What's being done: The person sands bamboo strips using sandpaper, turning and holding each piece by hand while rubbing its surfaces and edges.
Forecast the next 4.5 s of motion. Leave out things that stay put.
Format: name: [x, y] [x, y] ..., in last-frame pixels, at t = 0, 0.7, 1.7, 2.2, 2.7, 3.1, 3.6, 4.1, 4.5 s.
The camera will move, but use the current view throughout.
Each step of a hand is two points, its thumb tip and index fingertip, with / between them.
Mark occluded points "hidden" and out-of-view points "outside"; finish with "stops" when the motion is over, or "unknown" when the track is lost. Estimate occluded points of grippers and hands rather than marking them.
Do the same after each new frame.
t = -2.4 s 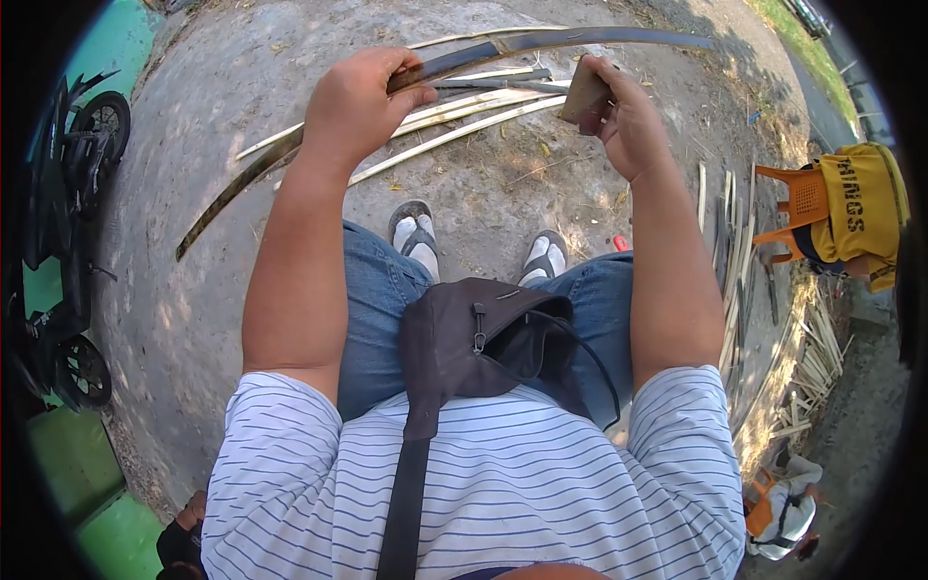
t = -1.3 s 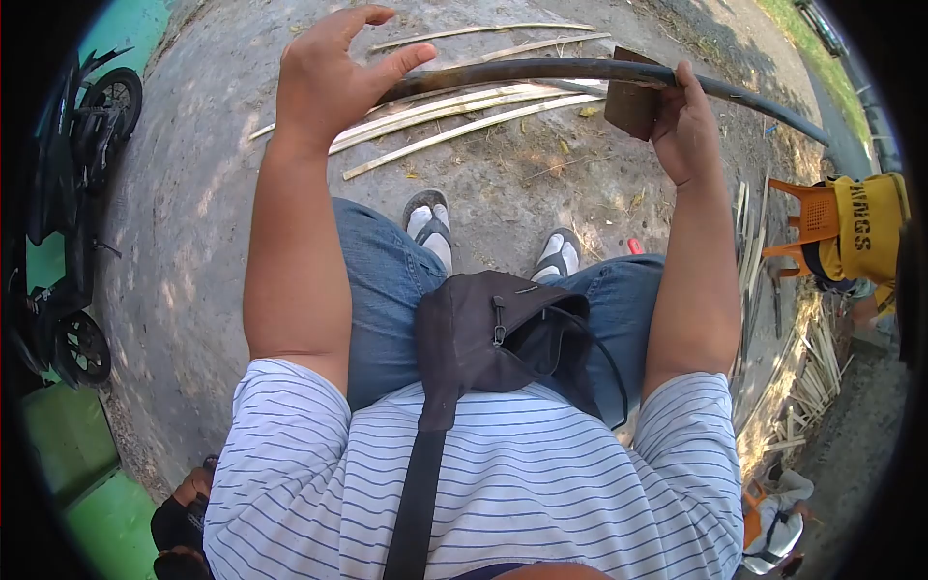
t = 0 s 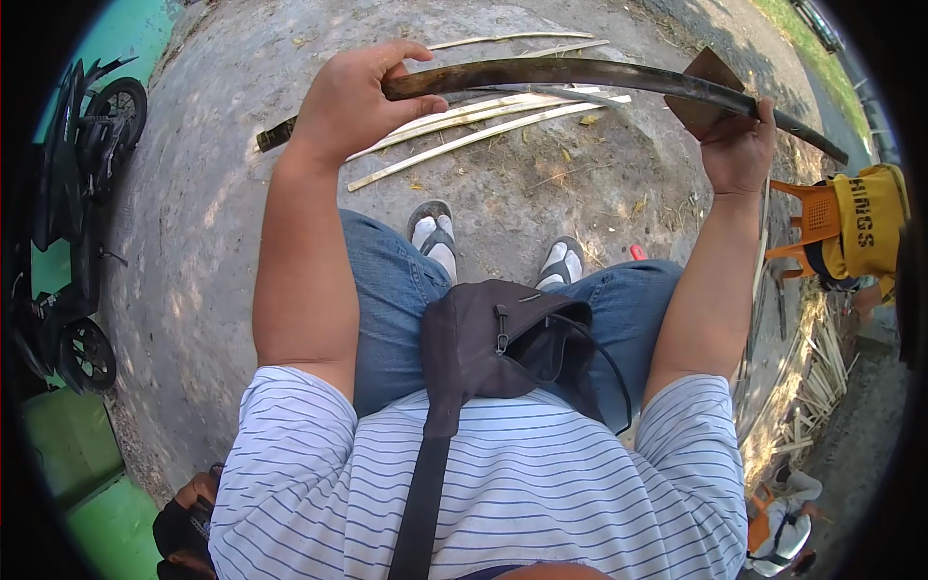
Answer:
long dark-skinned bamboo strip: [558, 70] [456, 1] [435, 29] [433, 48] [413, 58] [452, 116] [421, 62] [465, 63] [440, 45]
folded brown sandpaper sheet: [706, 96] [547, 94] [613, 100] [632, 112] [699, 65] [697, 90] [707, 79] [558, 57] [524, 36]
left hand: [441, 105]/[425, 61] [437, 30]/[449, 29] [370, 45]/[334, 21] [330, 63]/[330, 24] [340, 73]/[283, 82] [337, 138]/[286, 152] [391, 82]/[323, 91] [466, 88]/[405, 72] [444, 85]/[393, 67]
right hand: [767, 104]/[735, 78] [518, 123]/[532, 94] [597, 119]/[611, 118] [619, 137]/[633, 135] [637, 139]/[681, 69] [654, 136]/[680, 77] [697, 93]/[708, 64] [558, 92]/[551, 62] [525, 84]/[515, 42]

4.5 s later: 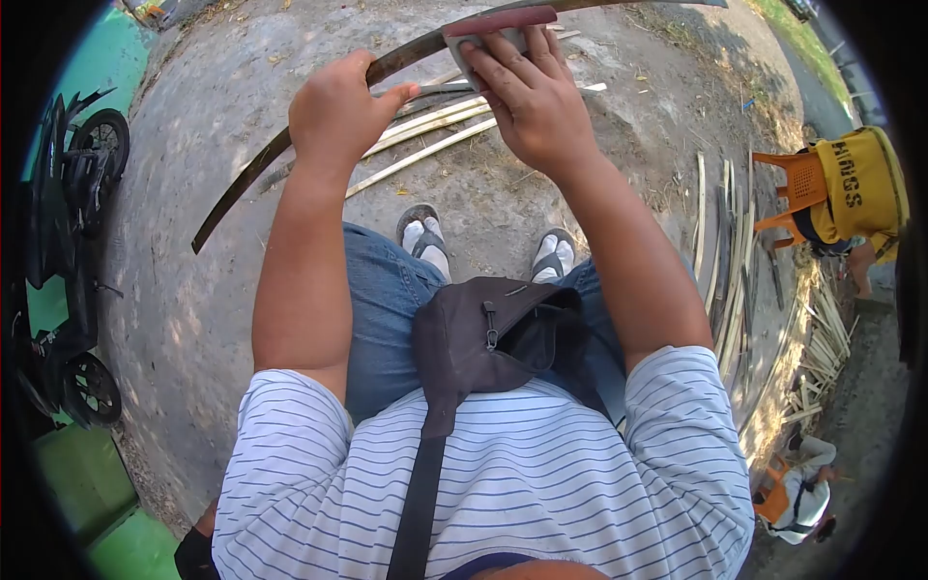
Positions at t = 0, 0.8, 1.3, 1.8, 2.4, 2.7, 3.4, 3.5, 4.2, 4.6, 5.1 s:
long dark-skinned bamboo strip: [413, 51] [405, 71] [410, 85] [421, 89] [420, 95] [418, 80] [408, 94] [417, 98] [432, 85] [434, 86] [446, 90]
folded brown sandpaper sheet: [493, 35] [572, 22] [547, 36] [472, 59] [493, 57] [574, 37] [572, 40] [494, 60] [490, 56] [490, 54] [606, 27]
left hand: [420, 89]/[369, 76] [412, 94]/[373, 90] [425, 99]/[387, 94] [437, 105]/[403, 92] [430, 109]/[403, 94] [415, 104]/[386, 97] [415, 112]/[388, 102] [426, 115]/[399, 105] [448, 97]/[404, 114] [446, 95]/[409, 116] [434, 100]/[401, 140]
right hand: [498, 80]/[484, 41] [533, 58]/[535, 24] [525, 67]/[528, 37] [464, 107]/[456, 72] [478, 96]/[473, 65] [555, 54]/[554, 29] [544, 64]/[543, 37] [480, 101]/[475, 69] [477, 103]/[468, 68] [480, 99]/[470, 66] [582, 45]/[580, 18]

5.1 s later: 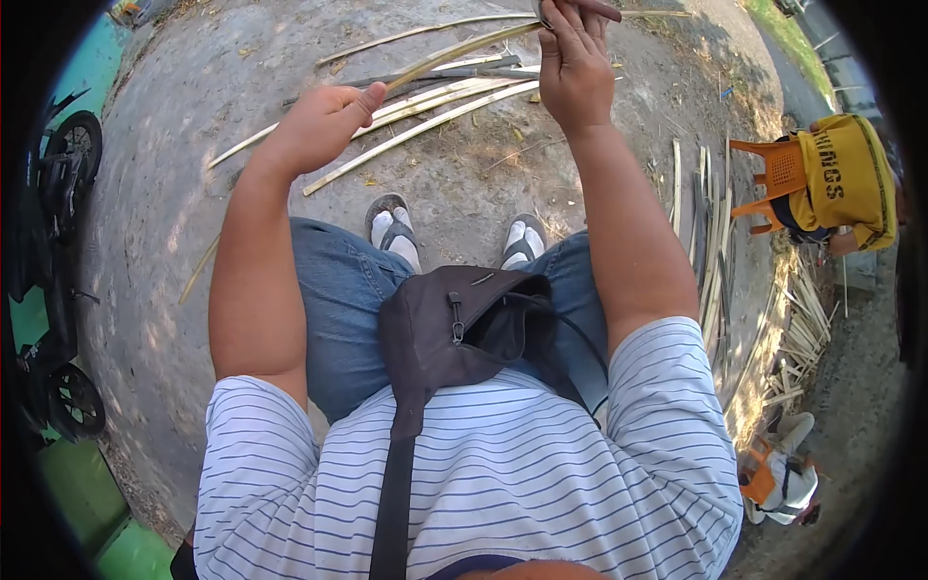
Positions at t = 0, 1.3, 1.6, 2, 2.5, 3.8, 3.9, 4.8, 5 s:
long dark-skinned bamboo strip: [406, 77] [421, 65] [421, 61] [422, 59] outside [384, 28] outside [368, 33] [363, 38]
folded brown sandpaper sheet: [577, 9] [539, 10] [542, 7] [612, 10] [691, 96] [673, 94] stops
left hand: [393, 88]/[361, 130] [380, 87]/[351, 125] [382, 86]/[354, 119] [377, 87]/[346, 120] [278, 49]/[237, 54] [74, 213]/[47, 223] [71, 214]/[45, 229] [77, 235]/[55, 245] [77, 239]/[56, 250]
right hand: [550, 27]/outside [517, 38]/[517, 12] [502, 46]/[500, 18] [580, 21]/[587, 1] [724, 96]/[704, 82] [704, 91]/[685, 80] stops

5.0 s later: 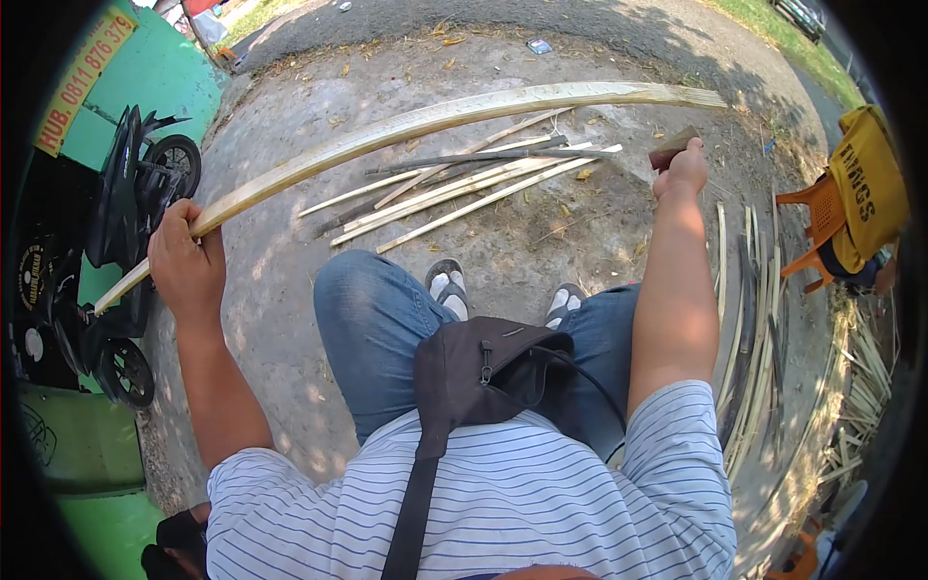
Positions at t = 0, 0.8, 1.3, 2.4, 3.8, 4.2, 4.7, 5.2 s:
long dark-skinned bamboo strip: [394, 129] [383, 133] [385, 134] [391, 138] [370, 169] [368, 172] [367, 177] [365, 138]
left hand: [208, 212]/[193, 211] [206, 218]/[191, 216] [210, 221]/[195, 220] [270, 248]/[248, 254] [299, 247]/[280, 254] [299, 249]/[279, 256] [301, 251]/[281, 257] [353, 169]/[328, 180]

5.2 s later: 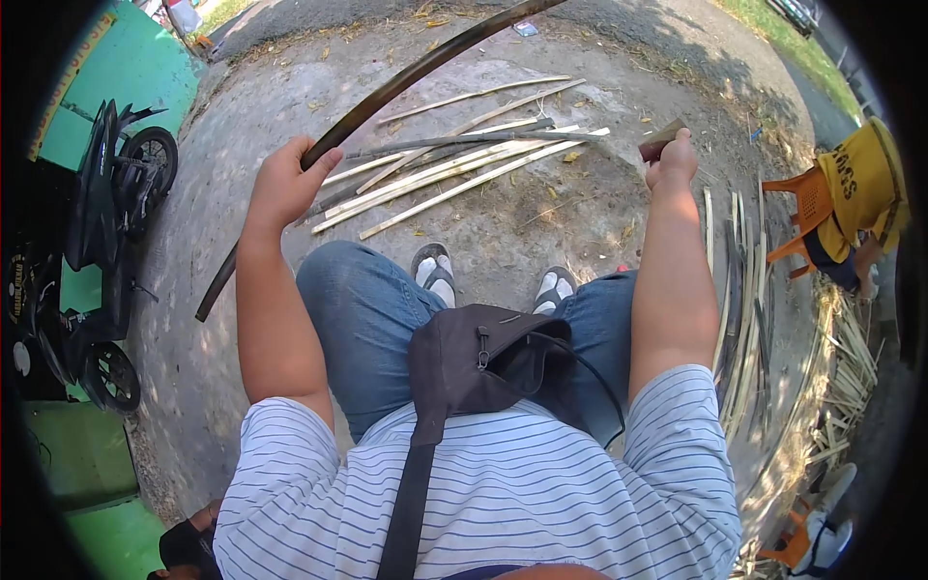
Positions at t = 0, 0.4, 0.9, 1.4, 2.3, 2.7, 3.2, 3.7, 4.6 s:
long dark-skinned bamboo strip: [352, 119] [407, 111] [372, 119] [371, 124] [430, 145] [420, 144] [410, 144] [414, 145] [424, 147]
folded brown sandpaper sheet: [661, 141] [666, 131] [634, 98] [516, 42] [585, 93] [568, 84] [545, 84] [549, 86] [549, 91]
left hand: [340, 152]/[312, 164] [399, 139]/[377, 140] [357, 152]/[341, 159] [345, 144]/[331, 173] [403, 156]/[379, 180] [395, 157]/[373, 180] [385, 157]/[366, 182] [387, 157]/[370, 182] [392, 161]/[376, 181]
right hand: [689, 129]/[669, 129] [693, 119]/[674, 116] [645, 80]/[631, 80] [514, 75]/[508, 45] [574, 122]/[575, 95] [560, 110]/[561, 87] [541, 110]/[542, 90] stops

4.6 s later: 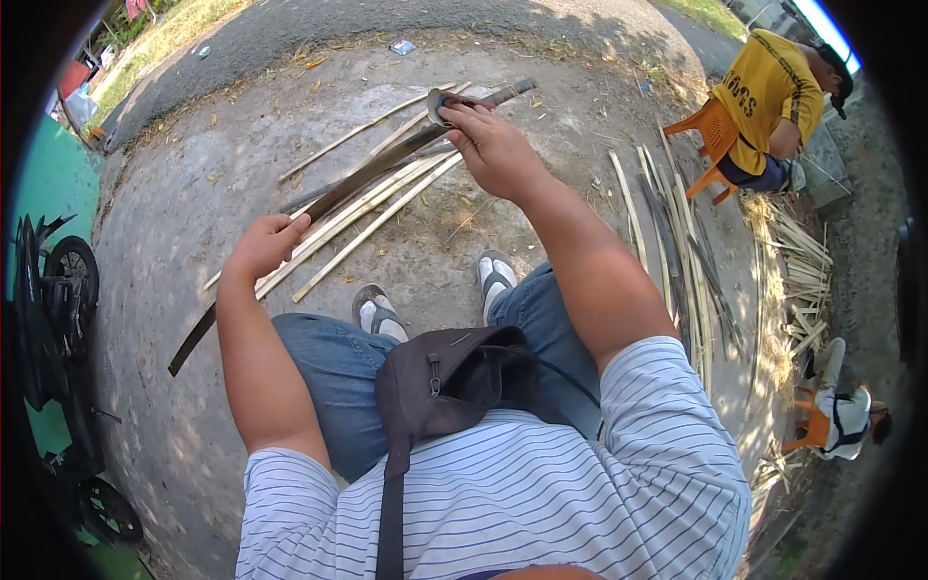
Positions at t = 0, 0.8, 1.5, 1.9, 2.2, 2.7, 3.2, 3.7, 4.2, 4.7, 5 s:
long dark-skinned bamboo strip: [336, 194] [339, 195] [338, 195] [338, 195] [339, 193] [355, 178] [340, 184] [343, 180] [352, 175] [354, 180] [349, 184]
folded brown sandpaper sheet: [450, 106] [450, 106] [449, 107] [449, 107] [450, 107] [457, 104] [480, 87] [504, 80] [537, 65] [490, 90] [519, 79]
right hand: [450, 133]/[445, 111] [449, 134]/[444, 111] [448, 135]/[443, 112] [448, 135]/[443, 112] [449, 135]/[445, 114] [454, 132]/[449, 111] [477, 113]/[472, 94] [499, 100]/[495, 85] [512, 89]/[515, 70] [478, 118]/[478, 98] [484, 111]/[492, 88]

